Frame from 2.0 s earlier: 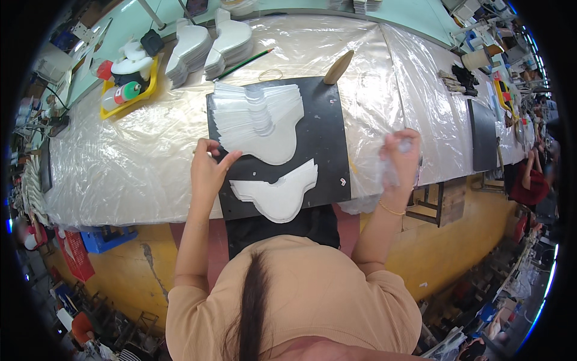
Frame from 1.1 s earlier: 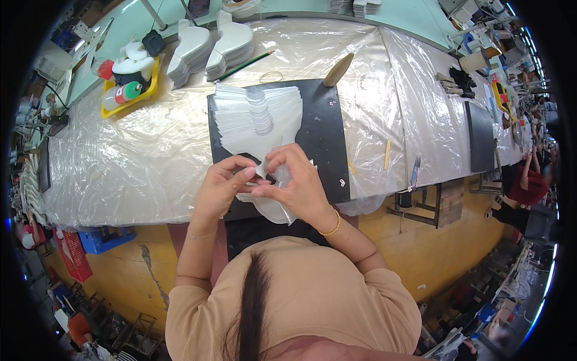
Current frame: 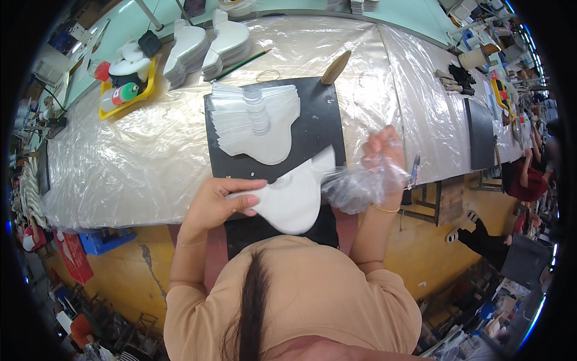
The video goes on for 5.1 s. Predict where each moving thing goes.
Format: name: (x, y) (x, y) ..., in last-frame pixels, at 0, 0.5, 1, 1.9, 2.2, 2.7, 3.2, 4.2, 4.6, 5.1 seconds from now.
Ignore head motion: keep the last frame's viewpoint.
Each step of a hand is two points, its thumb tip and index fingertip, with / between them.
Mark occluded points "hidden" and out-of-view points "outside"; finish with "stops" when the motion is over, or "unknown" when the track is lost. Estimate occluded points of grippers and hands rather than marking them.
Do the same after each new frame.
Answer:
white curved fabric piece: (292, 202) (284, 203) (280, 202) (277, 205) (277, 205) (277, 205) (277, 205) hidden hidden hidden
white curved fabric piece: (269, 143) (269, 143) (269, 143) (268, 145) (273, 146) (279, 145) (281, 169) (276, 206) stops
bunch of clear plastic film: (361, 185) (400, 175) (346, 184) (290, 171) (288, 171) (303, 183) (316, 188) (325, 178) (283, 179) (290, 187)
left hand: (256, 199)/(262, 183) (259, 196)/(264, 187) (254, 195)/(259, 185) (234, 160)/(237, 161) (258, 168)/(261, 166) (266, 176)/(268, 172) (252, 177)/(253, 156) (222, 159)/(225, 159) (251, 171)/(255, 169) (257, 173)/(257, 158)
right hand: (385, 133)/(383, 139) (420, 136)/(419, 142) (324, 167)/(333, 160) (264, 175)/(277, 158) (261, 186)/(280, 163) (276, 171)/(288, 168) (326, 137)/(327, 147) (306, 151)/(314, 146) (254, 191)/(272, 170) (270, 173)/(278, 174)

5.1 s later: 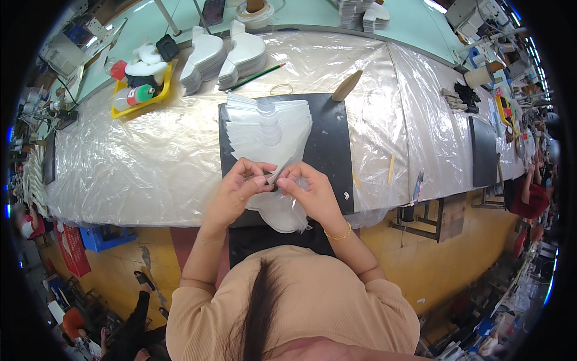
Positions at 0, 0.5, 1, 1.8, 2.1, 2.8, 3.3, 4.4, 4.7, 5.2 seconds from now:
white curved fabric piece: (287, 162) (295, 169) (303, 186) (286, 208) (290, 208) (288, 208) (277, 211) stops
bunch of clear plastic film: (298, 199) (308, 197) (357, 197) (399, 192) (371, 196) (345, 211) (360, 167) (293, 197) (305, 201) (301, 202)
left hand: (268, 183)/(268, 168) (282, 197)/(275, 160) (260, 186)/(263, 169) (261, 207)/(252, 183) (279, 233)/(289, 188) (272, 223)/(298, 196) (252, 177)/(237, 160) (271, 182)/(273, 183) (260, 175)/(264, 176) (274, 187)/(276, 185)
right hand: (279, 184)/(288, 185) (297, 184)/(297, 180) (371, 163)/(377, 166) (417, 154)/(417, 152) (377, 155)/(381, 146) (316, 194)/(307, 174) (354, 165)/(352, 139) (264, 199)/(287, 180) (277, 185)/(290, 184) (272, 193)/(289, 184)

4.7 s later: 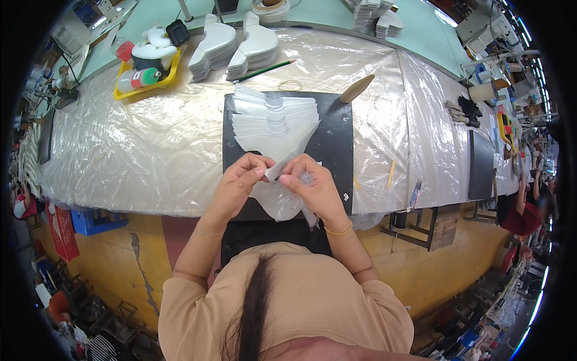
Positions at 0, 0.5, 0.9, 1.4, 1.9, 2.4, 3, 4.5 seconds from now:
white curved fabric piece: (290, 152) (294, 149) (294, 162) (302, 186) (285, 198) (289, 206) stops
bunch of clear plastic film: (307, 199) (303, 200) (311, 200) (358, 197) (423, 198) (346, 183) (287, 170) (279, 182)
left hand: (263, 169)/(267, 170) (277, 183)/(279, 181) (278, 182)/(280, 172) (255, 187)/(260, 170) (255, 196)/(257, 184) (239, 139)/(230, 143) (231, 137)/(220, 130) (265, 174)/(260, 174)
right hand: (280, 181)/(293, 181) (274, 188)/(292, 180) (286, 185)/(296, 186) (353, 169)/(366, 170) (436, 171)/(439, 175) (339, 156)/(349, 154) (273, 172)/(278, 165) (261, 186)/(278, 177)

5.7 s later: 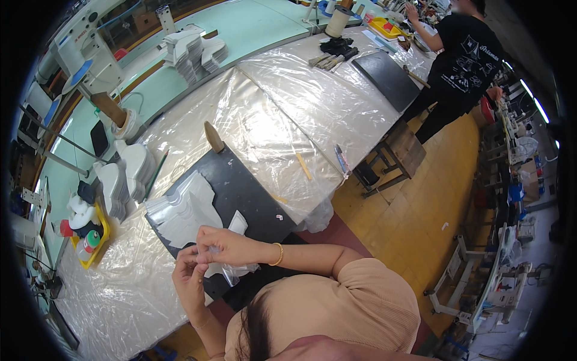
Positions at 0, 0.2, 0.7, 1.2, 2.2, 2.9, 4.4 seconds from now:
white curved fabric piece: (199, 230) (200, 231) (208, 242) (216, 238) (219, 266) stops
bunch of clear plastic film: (221, 262) (225, 261) (240, 245) (263, 230) (274, 209) (225, 247) (246, 247)
left hand: (206, 262)/(201, 261) (196, 258)/(193, 259) (190, 261)/(187, 255) (191, 266)/(186, 255) (176, 239)/(172, 244) (193, 247)/(199, 246) (200, 250)/(192, 239)
right hand: (200, 262)/(205, 255) (201, 249)/(207, 249) (205, 231)/(215, 219) (235, 225)/(243, 219) (251, 182)/(254, 175) (209, 268)/(211, 243) (222, 239)/(231, 236)

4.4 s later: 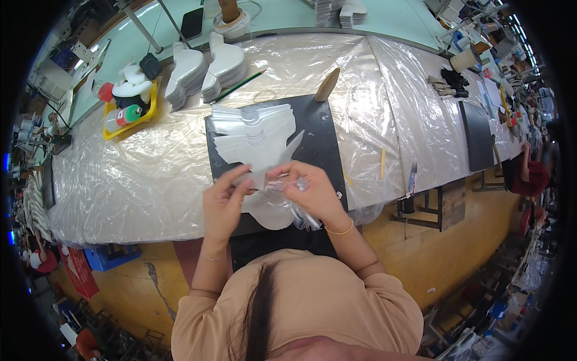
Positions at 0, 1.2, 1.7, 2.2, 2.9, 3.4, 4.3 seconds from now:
white curved fabric piece: (273, 170) (273, 207) (274, 212) stops
white curved fabric piece: (262, 152) (262, 152) (262, 152) (259, 159) (271, 157) (267, 162) (275, 181)
bunch of clear plastic film: (302, 206) (331, 202) (401, 172) (322, 182) (284, 188) (290, 195) (320, 198)
left hand: (251, 183)/(248, 167) (249, 205)/(244, 194) (231, 171)/(214, 167) (215, 155)/(214, 161) (253, 173)/(258, 176) (268, 183)/(270, 187) (248, 179)/(251, 166)
right hand: (283, 185)/(293, 187) (310, 183)/(319, 179) (394, 150)/(398, 151) (303, 160)/(309, 159) (259, 200)/(274, 178) (266, 192)/(279, 185) (309, 165)/(317, 163)

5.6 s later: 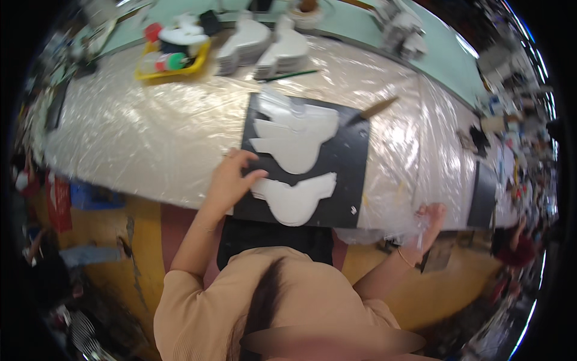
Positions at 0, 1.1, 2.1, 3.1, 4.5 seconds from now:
bunch of clear plastic film: (417, 230) (343, 245) (357, 233) hidden hidden
translucent plastic bag: (359, 236) hidden (355, 239) (365, 244) (387, 237)
left hand: (262, 176)/(252, 161) (338, 243)/(348, 237) (329, 258)/(341, 252) (336, 264)/(339, 263) (250, 139)/(251, 144)
right hand: (438, 205)/(432, 204) (354, 224)/(349, 221) (358, 232)/(368, 227) (334, 213)/(337, 204) (324, 194)/(323, 181)

